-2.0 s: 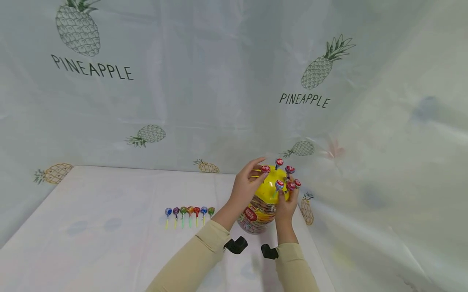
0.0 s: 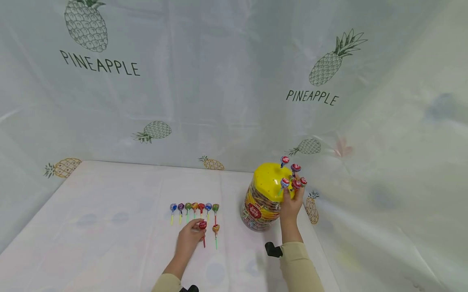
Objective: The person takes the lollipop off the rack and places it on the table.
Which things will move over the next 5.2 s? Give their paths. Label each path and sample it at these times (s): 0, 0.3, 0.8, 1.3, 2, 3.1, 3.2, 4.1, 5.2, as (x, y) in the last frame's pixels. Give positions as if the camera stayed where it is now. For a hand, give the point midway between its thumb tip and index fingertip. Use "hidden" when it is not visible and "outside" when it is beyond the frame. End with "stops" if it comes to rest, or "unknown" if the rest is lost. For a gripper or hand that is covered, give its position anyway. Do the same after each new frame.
blue lollipop with green stick: (285, 183) (285, 183) (285, 183) (285, 183) (285, 183) (285, 183) (285, 183) (285, 183) (269, 180)
left hand: (204, 229) (207, 229) (209, 231) (209, 232) (209, 231) (245, 192) (251, 189) (285, 184) (272, 183)

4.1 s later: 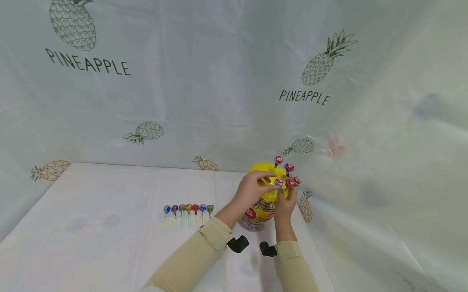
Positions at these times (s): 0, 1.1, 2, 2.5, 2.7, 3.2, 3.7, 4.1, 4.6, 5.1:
blue lollipop with green stick: (279, 182) (263, 180) (207, 197) (189, 211) (189, 217) (191, 224) (194, 227) stops
left hand: (279, 184) (266, 183) (209, 198) (191, 213) (191, 219) (194, 228) (197, 231) stops

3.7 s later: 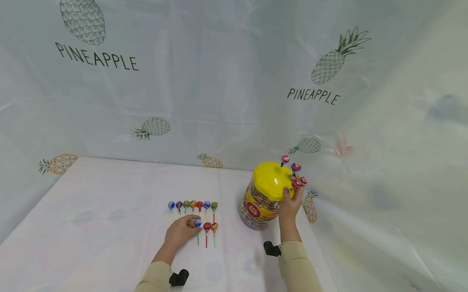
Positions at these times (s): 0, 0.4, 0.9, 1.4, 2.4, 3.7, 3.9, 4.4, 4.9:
left hand: (201, 228) (201, 230) (201, 230) (202, 231) (200, 229) (237, 209) (250, 201) (278, 192) (289, 189)
right hand: (293, 182) (293, 181) (293, 181) (294, 181) (292, 187) (290, 193) (291, 190) stops

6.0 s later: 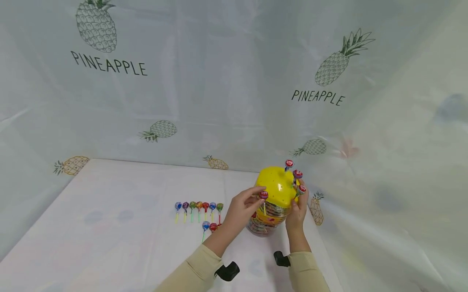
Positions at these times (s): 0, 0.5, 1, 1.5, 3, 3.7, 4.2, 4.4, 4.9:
dark red lollipop with yellow stick: (263, 195) (230, 201) (198, 207) (193, 221) (199, 225) hidden hidden hidden hidden
left hand: (267, 197) (232, 203) (197, 209) (194, 224) (199, 228) (221, 202) (262, 180) (274, 174) (292, 167)

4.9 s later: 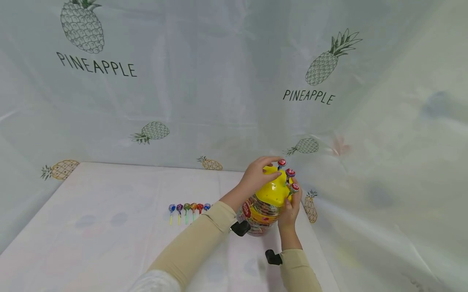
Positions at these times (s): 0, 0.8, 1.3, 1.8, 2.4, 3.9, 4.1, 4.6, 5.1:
blue lollipop with yellow stick: (282, 163) (281, 160) (260, 169) (239, 183) (219, 213) (184, 227) stops
left hand: (285, 166) (287, 166) (266, 173) (243, 187) (223, 216) (185, 230) stops

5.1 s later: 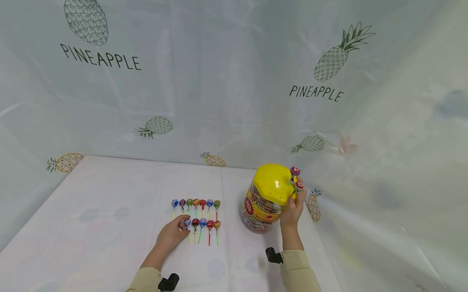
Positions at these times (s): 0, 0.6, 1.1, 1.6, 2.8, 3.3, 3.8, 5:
pink-topped lollipop with green stick: (299, 186) (299, 186) (299, 186) (299, 186) (299, 186) (299, 186) (299, 186) (261, 190)
left hand: (188, 227) (190, 229) (189, 228) (189, 228) (188, 224) (230, 202) (266, 194) (263, 192)
right hand: (295, 188) (295, 189) (294, 190) (285, 196) stops

